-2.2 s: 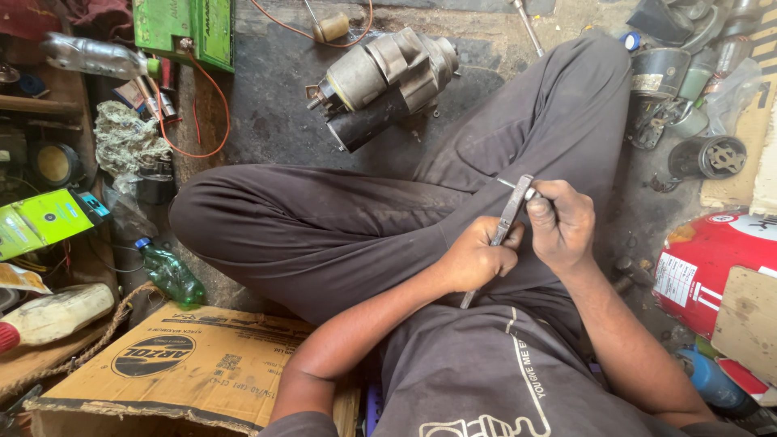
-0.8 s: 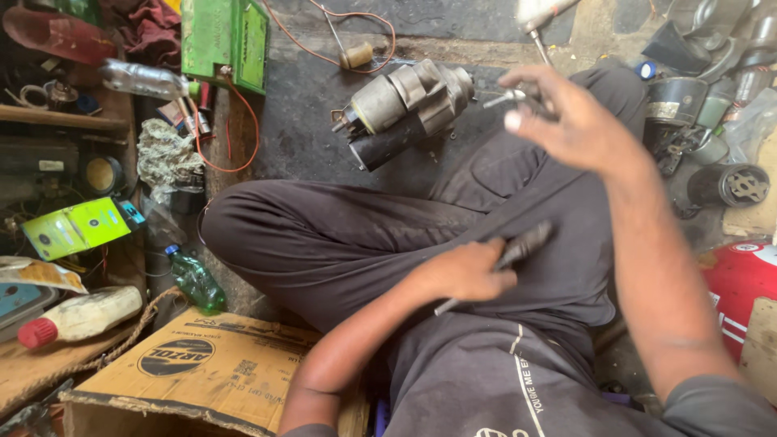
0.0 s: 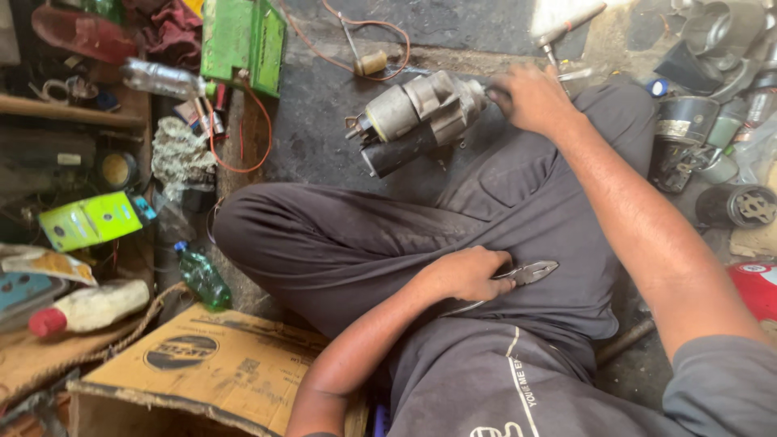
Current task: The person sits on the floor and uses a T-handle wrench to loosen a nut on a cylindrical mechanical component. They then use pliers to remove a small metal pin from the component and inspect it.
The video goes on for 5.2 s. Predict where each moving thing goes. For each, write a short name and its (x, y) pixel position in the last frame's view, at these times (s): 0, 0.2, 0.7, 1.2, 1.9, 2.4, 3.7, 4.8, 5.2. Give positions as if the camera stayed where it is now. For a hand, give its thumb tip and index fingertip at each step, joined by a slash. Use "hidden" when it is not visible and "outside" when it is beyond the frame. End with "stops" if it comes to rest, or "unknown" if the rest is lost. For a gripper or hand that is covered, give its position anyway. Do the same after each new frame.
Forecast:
slim steel wrench: (552, 80) (551, 85) (570, 107) (583, 186) (540, 141) (528, 89) (597, 152) (518, 75) (517, 75)
small metal bolt: (509, 114) (508, 115) (507, 116) (512, 174) hidden hidden hidden hidden hidden
left hand: (512, 285)/(505, 269) (512, 283)/(504, 269) (500, 200)/(498, 168) (507, 183)/(512, 168) (517, 163)/(511, 153) (502, 194)/(490, 171) (548, 167)/(554, 139) (500, 117)/(493, 110) (519, 141)/(510, 119)
right hand: (498, 101)/(494, 89) (500, 93)/(496, 84) (528, 113)/(531, 100) (519, 172)/(526, 160) (515, 155)/(511, 146) (485, 92)/(490, 78) (562, 154)/(563, 140) (487, 81)/(479, 68) (492, 78)/(495, 62)

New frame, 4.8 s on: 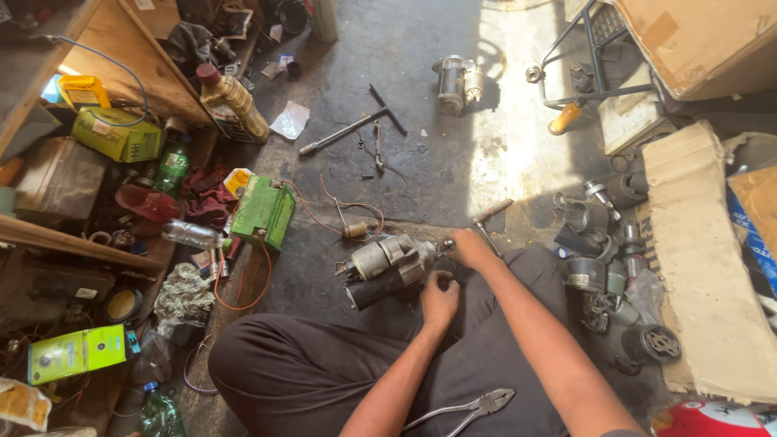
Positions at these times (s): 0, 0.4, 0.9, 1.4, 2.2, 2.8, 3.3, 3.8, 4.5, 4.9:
starter motor: (391, 271) (391, 271) (391, 271) (383, 275) (373, 277) (397, 276) (397, 276) (384, 290) (407, 266) (431, 271)
cylindrical solenoid housing: (369, 260) (369, 260) (369, 260) (369, 260) (365, 256) (453, 194) (432, 206) (423, 210) stops
left hand: (455, 277)/(449, 271) (472, 295)/(464, 279) (384, 273)/(387, 263) (374, 297)/(352, 259) (381, 295)/(361, 251) (379, 293)/(358, 253) (381, 302)/(357, 257) (383, 313)/(353, 276) (413, 282)/(390, 236) (426, 294)/(415, 236)
right hand: (442, 251)/(435, 241) (446, 249)/(447, 238) (453, 235)/(462, 212) (396, 278)/(365, 243) (372, 286)/(355, 240) (450, 192)/(448, 195) (426, 209)/(429, 193) (373, 242)/(376, 248) (460, 240)/(432, 245) (475, 247)/(442, 244)

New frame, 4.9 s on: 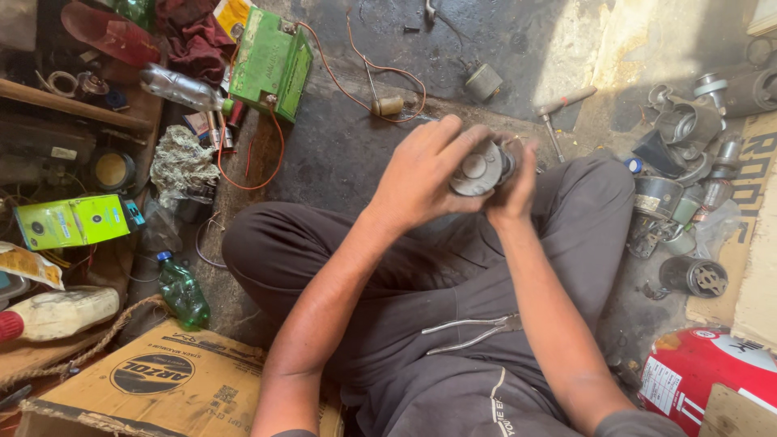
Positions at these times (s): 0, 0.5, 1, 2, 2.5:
left hand: (477, 201)/(483, 125) (482, 201)/(485, 131) (481, 198)/(483, 132) (482, 200)/(483, 126) (456, 201)/(440, 115)
right hand: (541, 143)/(497, 132) (513, 164)/(497, 140) (505, 163)/(493, 142) (500, 176)/(504, 157) (617, 188)/(632, 163)

